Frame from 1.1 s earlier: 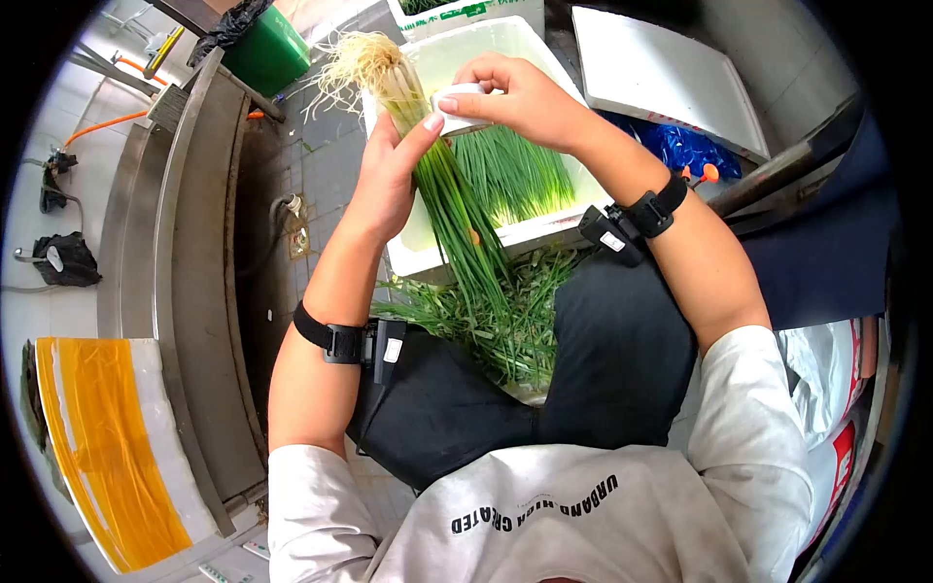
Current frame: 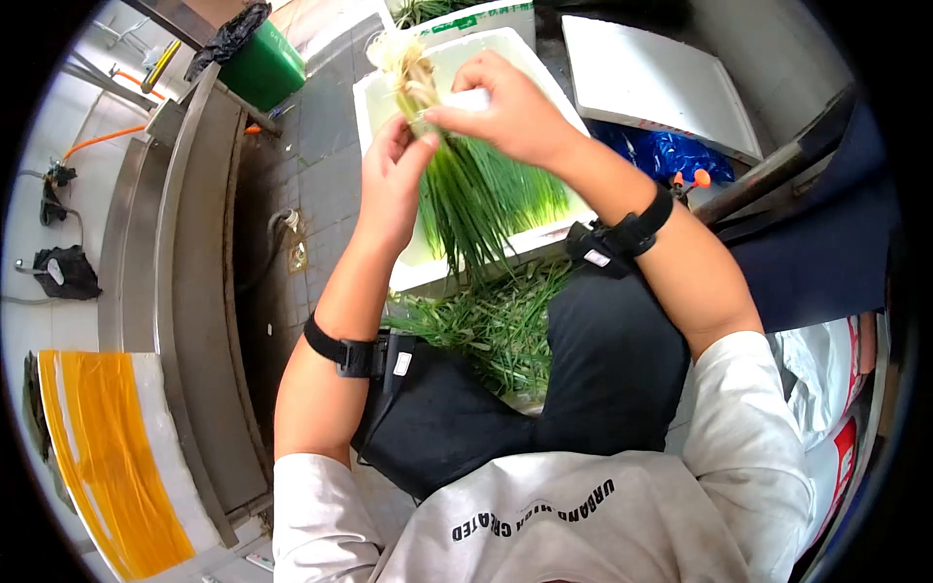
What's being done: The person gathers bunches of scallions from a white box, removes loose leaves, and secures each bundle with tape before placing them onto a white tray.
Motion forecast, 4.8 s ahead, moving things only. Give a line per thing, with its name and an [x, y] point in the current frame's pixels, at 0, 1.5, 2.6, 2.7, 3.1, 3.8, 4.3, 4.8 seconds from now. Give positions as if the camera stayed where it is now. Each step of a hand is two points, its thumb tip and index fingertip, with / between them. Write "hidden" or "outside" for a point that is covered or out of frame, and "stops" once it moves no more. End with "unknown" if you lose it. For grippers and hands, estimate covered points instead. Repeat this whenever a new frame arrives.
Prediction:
bunch of scallions: [437, 157] [401, 166] [409, 180] [413, 172] [416, 187] [394, 165] [391, 148] [398, 138]
white tape roll: [466, 108] [443, 111] [458, 126] [451, 124] [430, 143] [479, 71] hidden hidden
left hand: [425, 130]/[431, 109] [391, 108]/[402, 110] [411, 123]/[402, 109] [405, 119]/[399, 107] [406, 90]/[390, 99] [378, 70]/[335, 89] [356, 55]/[325, 64] [318, 51]/[319, 52]
right hand: [433, 114]/[461, 96] [431, 110]/[441, 105] [449, 117]/[456, 106] [444, 117]/[452, 106] [415, 133]/[424, 130] [459, 142]/[483, 132] unknown

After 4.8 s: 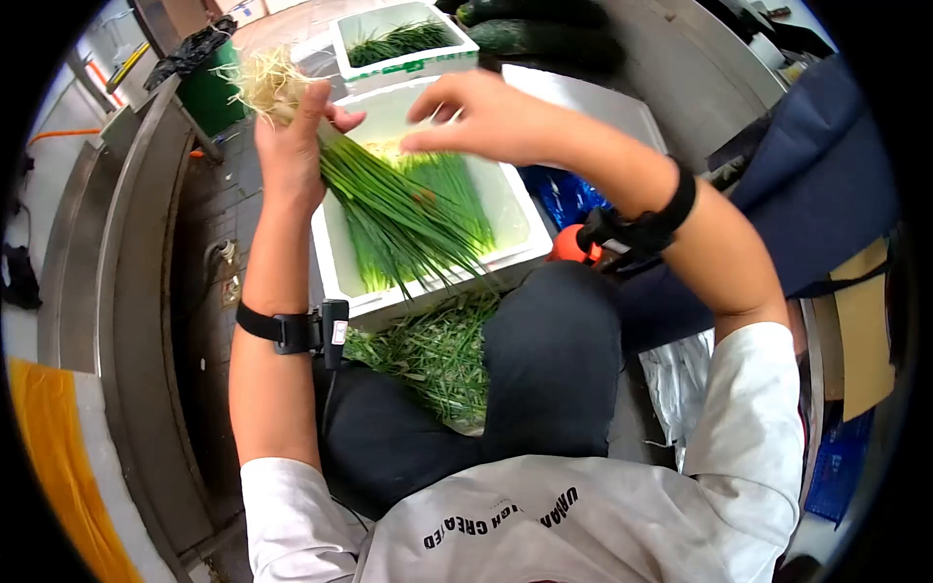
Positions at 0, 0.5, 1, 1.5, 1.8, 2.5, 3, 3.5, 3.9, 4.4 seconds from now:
bunch of scallions: [353, 172] [350, 177] [557, 43] [586, 91] [563, 112] [548, 110] [545, 100] stops
left hand: [317, 79]/[310, 80] [350, 82]/[331, 61] [352, 143]/[331, 124] [379, 155]/[369, 144] [385, 164]/[376, 151] [425, 183]/[435, 191] [454, 205]/[461, 210] [231, 38]/[315, 9] unknown
right hand: [407, 143]/[418, 110] [352, 149]/[358, 144] [580, 25]/[577, 22] [603, 64]/[592, 74] [586, 70]/[560, 82] [537, 102]/[544, 119] [453, 109]/[461, 96] [589, 150]/[585, 179] [752, 348]/[734, 331] [714, 214]/[688, 222]

